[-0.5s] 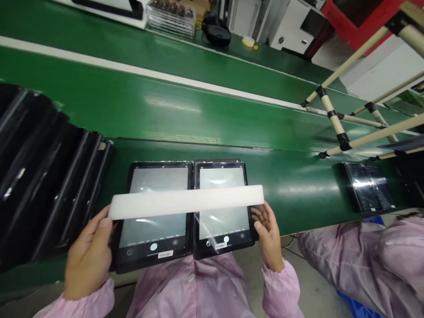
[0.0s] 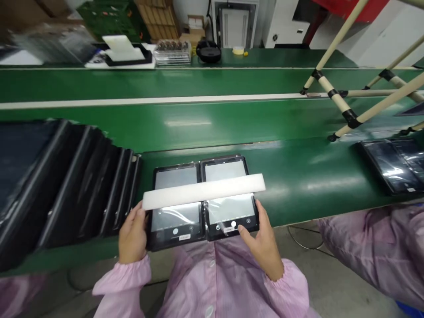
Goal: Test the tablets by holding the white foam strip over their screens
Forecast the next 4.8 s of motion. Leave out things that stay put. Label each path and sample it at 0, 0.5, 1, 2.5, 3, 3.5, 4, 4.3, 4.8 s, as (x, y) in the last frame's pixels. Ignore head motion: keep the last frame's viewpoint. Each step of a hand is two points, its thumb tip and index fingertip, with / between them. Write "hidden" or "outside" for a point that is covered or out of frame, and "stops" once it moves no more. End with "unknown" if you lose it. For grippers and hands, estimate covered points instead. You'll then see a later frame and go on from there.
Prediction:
white foam strip: (204, 191) (185, 203) (185, 203) (185, 203) (196, 198) (133, 190) (125, 206) (128, 212) (128, 212)
left hand: (144, 208)/(143, 201) (161, 226)/(135, 207) (154, 235)/(131, 220) (143, 238)/(130, 224) (165, 218)/(153, 194) (127, 230)/(132, 217) (100, 258)/(117, 240) (137, 261)/(139, 239) (138, 248)/(144, 234)
right hand: (242, 224)/(256, 201) (241, 219)/(260, 197) (249, 219)/(261, 200) (253, 208)/(267, 185) (252, 209)/(266, 186) (260, 206)/(267, 190) (264, 207)/(265, 195) (274, 210)/(275, 199) (262, 208)/(261, 197)

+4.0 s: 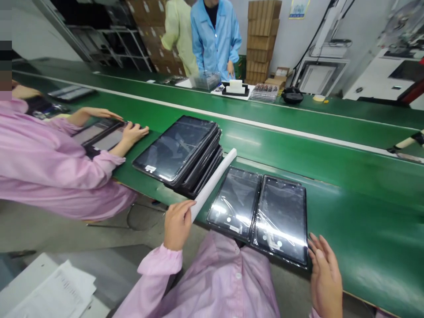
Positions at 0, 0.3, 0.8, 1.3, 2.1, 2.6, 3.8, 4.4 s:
white foam strip: (212, 184) (209, 189) (209, 189) (209, 189) (209, 189) (209, 189) (209, 189) (248, 185)
black tablet in plastic film: (236, 201) (236, 201) (236, 201) (236, 200) (286, 213) (290, 217) (409, 263) (409, 263)
left hand: (189, 208)/(197, 204) (206, 225)/(208, 210) (207, 217)/(208, 209) (206, 212)/(214, 204) (253, 230)/(255, 216) (260, 230)/(257, 215) (239, 213)/(239, 200) (221, 208)/(224, 198)
right hand: (319, 247)/(319, 237) (332, 256)/(334, 247) (317, 247)/(313, 237) (320, 246)/(314, 237) (324, 248)/(311, 229) (327, 245)/(309, 227) (366, 266)/(360, 256) (317, 229)/(317, 225)

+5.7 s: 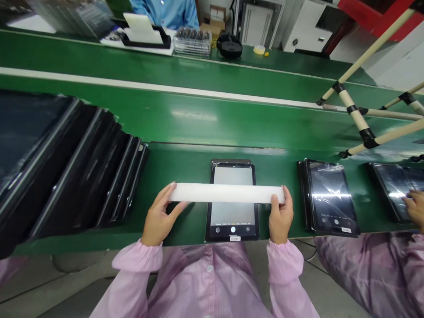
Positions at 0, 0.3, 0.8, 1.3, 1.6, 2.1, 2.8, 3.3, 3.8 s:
white foam strip: (227, 193) (226, 193) (226, 193) (225, 193) (225, 191) (228, 193) (227, 192) (229, 177) (174, 180)
left hand: (184, 201)/(176, 184) (183, 200)/(177, 185) (183, 200)/(176, 186) (184, 199)/(176, 185) (182, 198)/(171, 183) (174, 197)/(169, 182) (174, 197)/(168, 181) (192, 201)/(185, 181) (202, 228)/(205, 211)
right hand: (275, 195)/(283, 186) (275, 195)/(283, 187) (274, 195)/(283, 187) (273, 230)/(274, 222) (252, 251)/(252, 242) (238, 249)/(238, 234) (251, 247)/(251, 234) (261, 237)/(268, 222) (260, 229)/(259, 215)

